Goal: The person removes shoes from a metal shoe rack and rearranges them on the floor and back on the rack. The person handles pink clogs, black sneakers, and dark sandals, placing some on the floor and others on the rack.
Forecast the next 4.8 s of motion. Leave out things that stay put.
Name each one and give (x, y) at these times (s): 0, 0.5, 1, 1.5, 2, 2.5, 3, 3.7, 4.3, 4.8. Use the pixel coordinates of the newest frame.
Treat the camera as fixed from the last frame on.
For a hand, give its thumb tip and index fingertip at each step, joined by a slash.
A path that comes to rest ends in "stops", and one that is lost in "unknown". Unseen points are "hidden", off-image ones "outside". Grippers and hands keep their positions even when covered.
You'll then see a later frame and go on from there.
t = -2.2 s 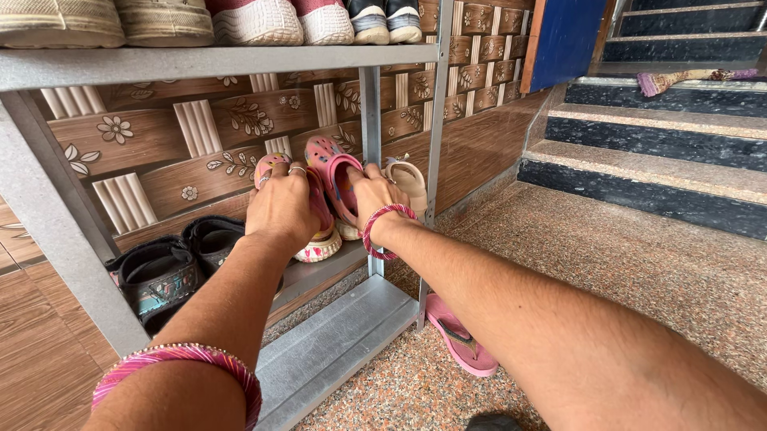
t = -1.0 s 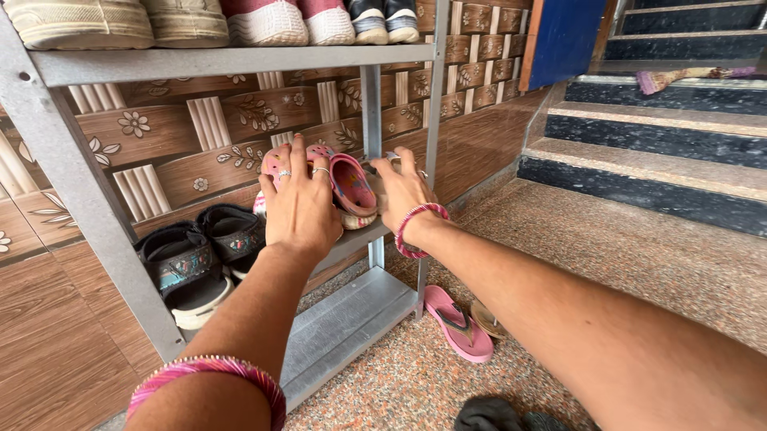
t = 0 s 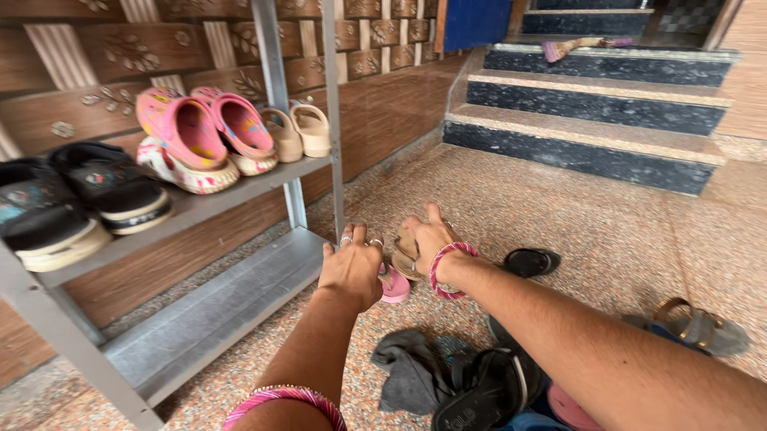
dark grey cloth: (410, 369) (410, 369) (410, 369) (419, 389) (426, 387) (470, 314) (556, 356) (549, 385) stops
left hand: (373, 284)/(377, 248) (413, 325)/(412, 293) (416, 358)/(414, 325) (406, 375)/(404, 340) (407, 373)/(404, 347) (451, 319)/(436, 289) (538, 329)/(520, 317) (650, 404)/(646, 376) outside/(737, 426) outside/(704, 407)
right hand: (420, 261)/(405, 225) (463, 315)/(439, 292) (437, 369)/(431, 340) (420, 403)/(423, 368) (423, 361)/(429, 353) (467, 302)/(476, 304) (549, 330)/(558, 342) (702, 387)/(688, 377) outside outside

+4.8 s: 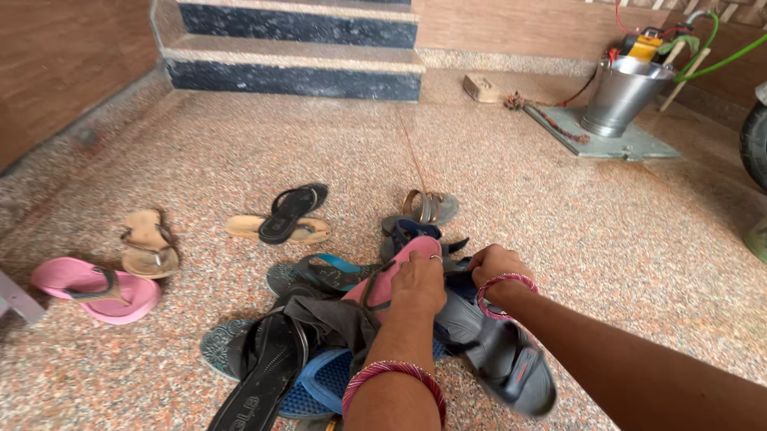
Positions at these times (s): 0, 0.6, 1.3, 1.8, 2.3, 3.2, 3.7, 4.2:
navy and grey strap sandal: (461, 314) (382, 287) (128, 318) (50, 395) outside outside outside outside
left hand: (435, 293)/(433, 270) (359, 245)/(346, 238) (109, 312)/(92, 306) outside/(36, 410) outside outside/(32, 425) outside outside
right hand: (482, 271)/(471, 270) (372, 222)/(359, 216) (189, 293)/(195, 252) (123, 361)/(104, 331) (44, 430)/(3, 414) (139, 413)/(132, 413) (188, 347)/(196, 340) (104, 338)/(126, 312)

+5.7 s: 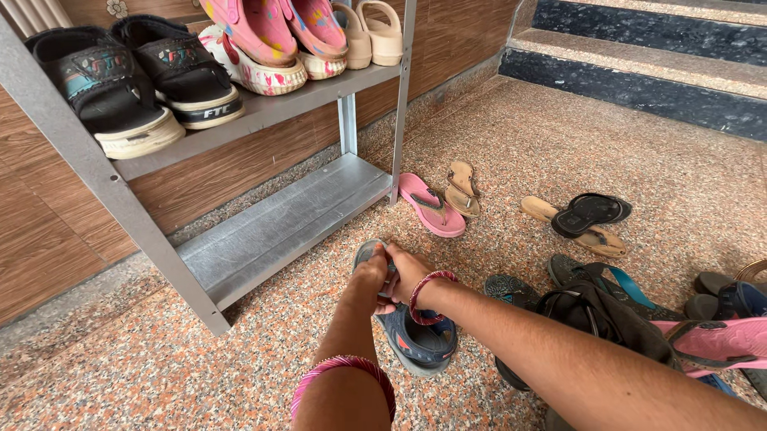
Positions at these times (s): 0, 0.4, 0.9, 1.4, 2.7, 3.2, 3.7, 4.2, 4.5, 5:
dark grey cloth: (605, 321) (605, 321) (605, 321) (605, 321) (605, 321) (687, 325) (566, 268) (534, 287) (495, 283) (488, 282)
navy and grey strap sandal: (405, 314) (409, 313) (412, 309) (402, 287) (411, 289) (411, 289) (411, 289) (411, 289) (411, 289) (408, 296)
left hand: (376, 243)/(389, 281) (390, 241)/(392, 274) (417, 296)/(398, 276) (463, 265)/(444, 255) (640, 340)/(631, 312) (599, 260)/(572, 243) (500, 246)/(489, 231) (460, 278)/(463, 252) (445, 257)/(437, 245) (421, 265)/(398, 253)
right hand: (393, 285)/(385, 260) (398, 282)/(398, 261) (429, 290)/(427, 264) (457, 292)/(447, 270) (659, 333)/(652, 330) (603, 213)/(593, 214) (509, 194)/(490, 219) (475, 263)/(477, 248) (464, 271)/(454, 260) (422, 269)/(422, 256)

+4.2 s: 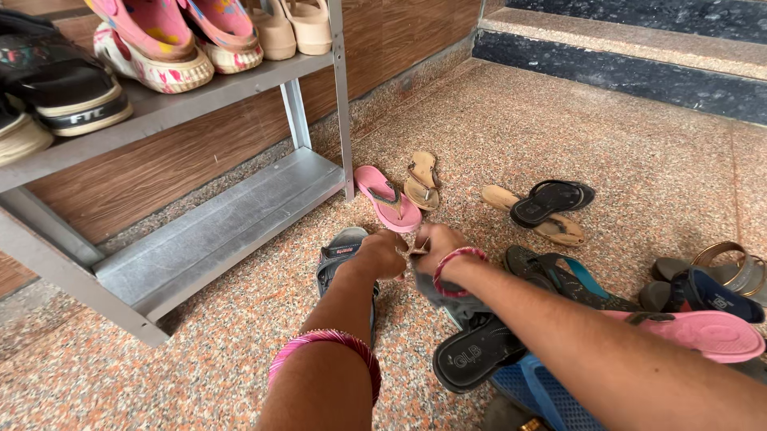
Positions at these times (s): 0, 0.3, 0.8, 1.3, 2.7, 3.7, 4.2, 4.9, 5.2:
dark grey cloth: (441, 291) (405, 289) (396, 288) (396, 288) (396, 288) (396, 288) (396, 288) (396, 288) (362, 291)
navy and grey strap sandal: (344, 281) (344, 281) (346, 300) (351, 302) (336, 249) (323, 270) (327, 315) (346, 315) (323, 293)
left hand: (402, 279)/(408, 250) (387, 257)/(382, 244) (363, 267)/(342, 254) (350, 267)/(334, 254) (332, 247)/(298, 188) (319, 260)/(295, 201) (315, 286)/(300, 256) (339, 275)/(333, 260) (367, 266)/(359, 251)
right hand: (415, 262)/(419, 246) (407, 270)/(398, 259) (370, 270)/(372, 255) (368, 273)/(363, 240) (368, 234)/(374, 206) (367, 244)/(372, 227) (350, 277)/(354, 263) (372, 282)/(359, 266) (411, 296)/(398, 268)

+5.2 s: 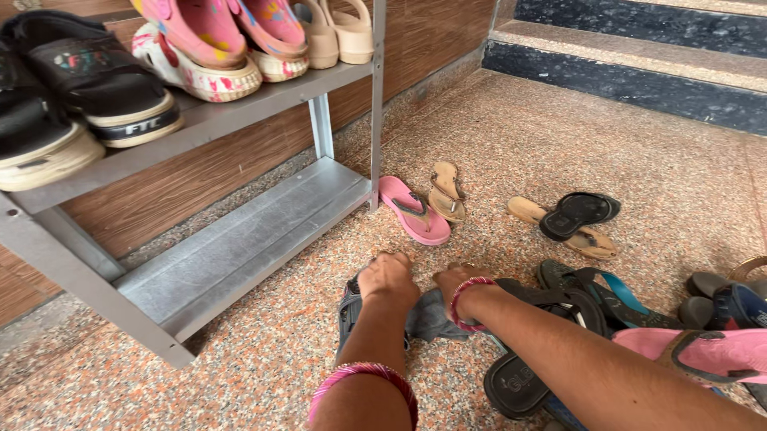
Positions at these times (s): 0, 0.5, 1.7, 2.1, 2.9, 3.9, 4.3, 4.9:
dark grey cloth: (437, 317) (448, 314) (447, 268) (469, 307) (418, 350) (405, 360) (403, 361) (396, 357)
navy and grey strap sandal: (360, 314) (360, 314) (387, 341) (385, 342) (381, 350) (366, 364) (369, 353) (392, 346)
left hand: (409, 282)/(399, 265) (439, 293)/(427, 260) (370, 300)/(366, 278) (364, 310)/(355, 284) (369, 311)/(375, 286) (355, 345)/(354, 320) (352, 335)/(344, 300) (374, 321)/(362, 292)
right hand: (458, 314)/(440, 284) (453, 273)/(458, 269) (417, 291)/(404, 285) (422, 314)/(395, 310) (392, 328)/(389, 323) (392, 309)/(374, 291) (393, 320)/(385, 314) (432, 343)/(437, 330)

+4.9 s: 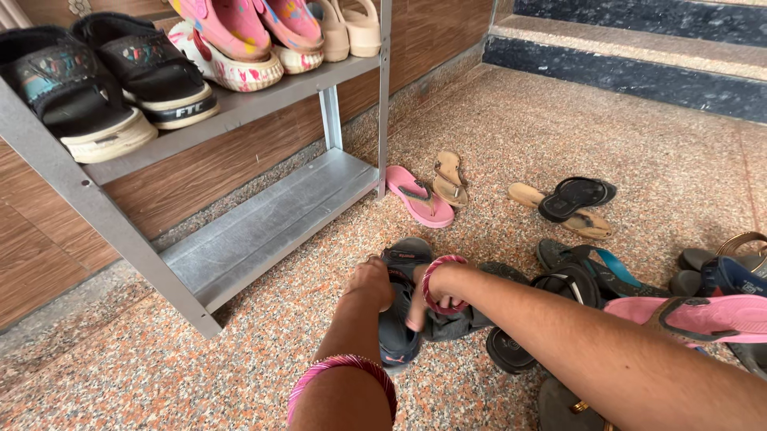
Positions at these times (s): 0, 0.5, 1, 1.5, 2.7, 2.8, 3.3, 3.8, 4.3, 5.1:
navy and grey strap sandal: (401, 305) (406, 302) (372, 274) (280, 245) (220, 263) (221, 265) (220, 266) (219, 266) (211, 262) (210, 264)
left hand: (384, 291)/(373, 266) (406, 262)/(404, 250) (380, 228)/(362, 219) (265, 232)/(263, 197) (232, 259)/(232, 211) (231, 261)/(231, 216) (229, 273)/(221, 242) (238, 269)/(225, 216) (249, 264)/(237, 217) (245, 258)/(239, 207)
right hand: (437, 307)/(442, 297) (439, 301)/(449, 289) (392, 252)/(408, 251) (306, 219)/(313, 212) (270, 241)/(257, 224) (269, 239)/(258, 224) (260, 241)/(248, 232) (256, 241)/(244, 221) (271, 249)/(260, 217) (271, 259)/(270, 215)

